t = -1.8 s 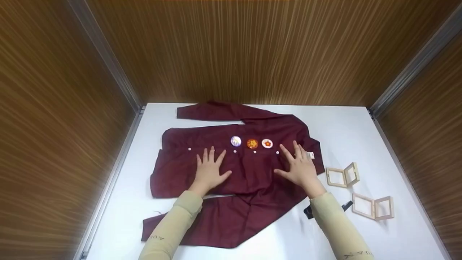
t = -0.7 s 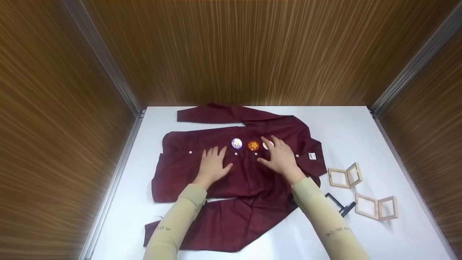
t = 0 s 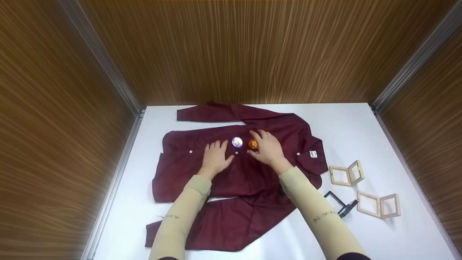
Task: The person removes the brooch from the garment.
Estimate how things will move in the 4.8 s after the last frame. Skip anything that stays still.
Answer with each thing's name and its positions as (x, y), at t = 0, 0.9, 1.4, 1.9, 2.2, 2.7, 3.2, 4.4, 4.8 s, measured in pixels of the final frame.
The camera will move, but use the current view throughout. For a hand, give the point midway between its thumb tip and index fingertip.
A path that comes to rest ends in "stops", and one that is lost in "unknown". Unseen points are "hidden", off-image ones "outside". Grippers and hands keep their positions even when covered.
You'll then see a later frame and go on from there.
right hand: (253, 139) (244, 137) (246, 138) (247, 140) stops

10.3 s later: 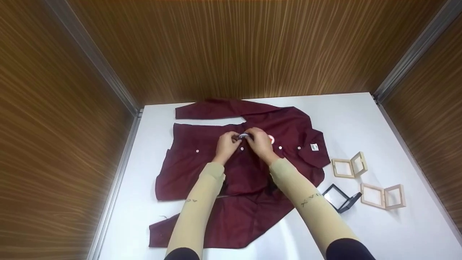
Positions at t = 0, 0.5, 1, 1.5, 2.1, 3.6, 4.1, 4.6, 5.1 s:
purple and yellow round brooch: (244, 136) (247, 135) (247, 137) (248, 138) (249, 142) (251, 144) stops
left hand: (244, 136) (245, 135) (248, 136) (250, 139) (250, 142) (253, 141) (252, 141) (252, 141) (252, 145)
right hand: (249, 133) (252, 131) (254, 135) (254, 136) (254, 139) (256, 141) (256, 141) (256, 142) (257, 146)

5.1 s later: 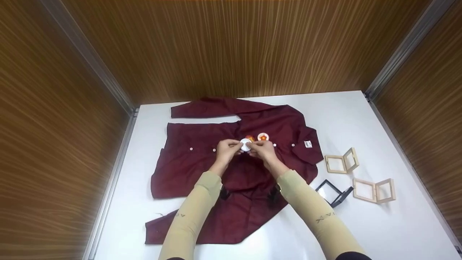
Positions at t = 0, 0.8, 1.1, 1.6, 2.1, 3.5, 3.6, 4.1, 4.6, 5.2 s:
purple and yellow round brooch: (246, 144) (245, 147) (245, 147) (245, 147) (244, 149) (248, 150) (249, 150) (254, 149) (262, 148) (273, 147)
left hand: (246, 142) (245, 144) (245, 145) (245, 145) (244, 145) (248, 146) (248, 146) (252, 145) (258, 146) (264, 148)
right hand: (251, 143) (252, 145) (254, 144) (254, 144) (253, 146) (257, 147) (258, 147) (263, 147) (272, 147) (282, 146)

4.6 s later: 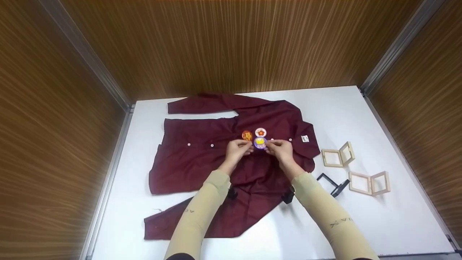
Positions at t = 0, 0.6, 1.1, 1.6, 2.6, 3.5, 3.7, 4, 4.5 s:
purple and yellow round brooch: (260, 143) (271, 142) (281, 141) (289, 142) (298, 142) (313, 144) (315, 144) (319, 145) (323, 146)
left hand: (256, 141) (262, 142) (265, 144) (273, 147) (283, 150) (291, 154) (292, 154) (294, 154) (296, 154)
right hand: (270, 141) (280, 141) (290, 140) (297, 141) (307, 142) (322, 144) (324, 145) (327, 146) (331, 148)

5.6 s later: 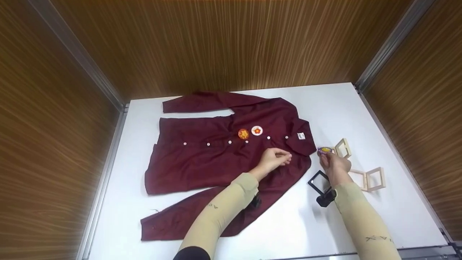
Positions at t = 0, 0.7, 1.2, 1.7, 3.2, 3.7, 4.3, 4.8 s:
left hand: (294, 155) (295, 156) (294, 156) (291, 154) (282, 150) (274, 147) (269, 145) (264, 142)

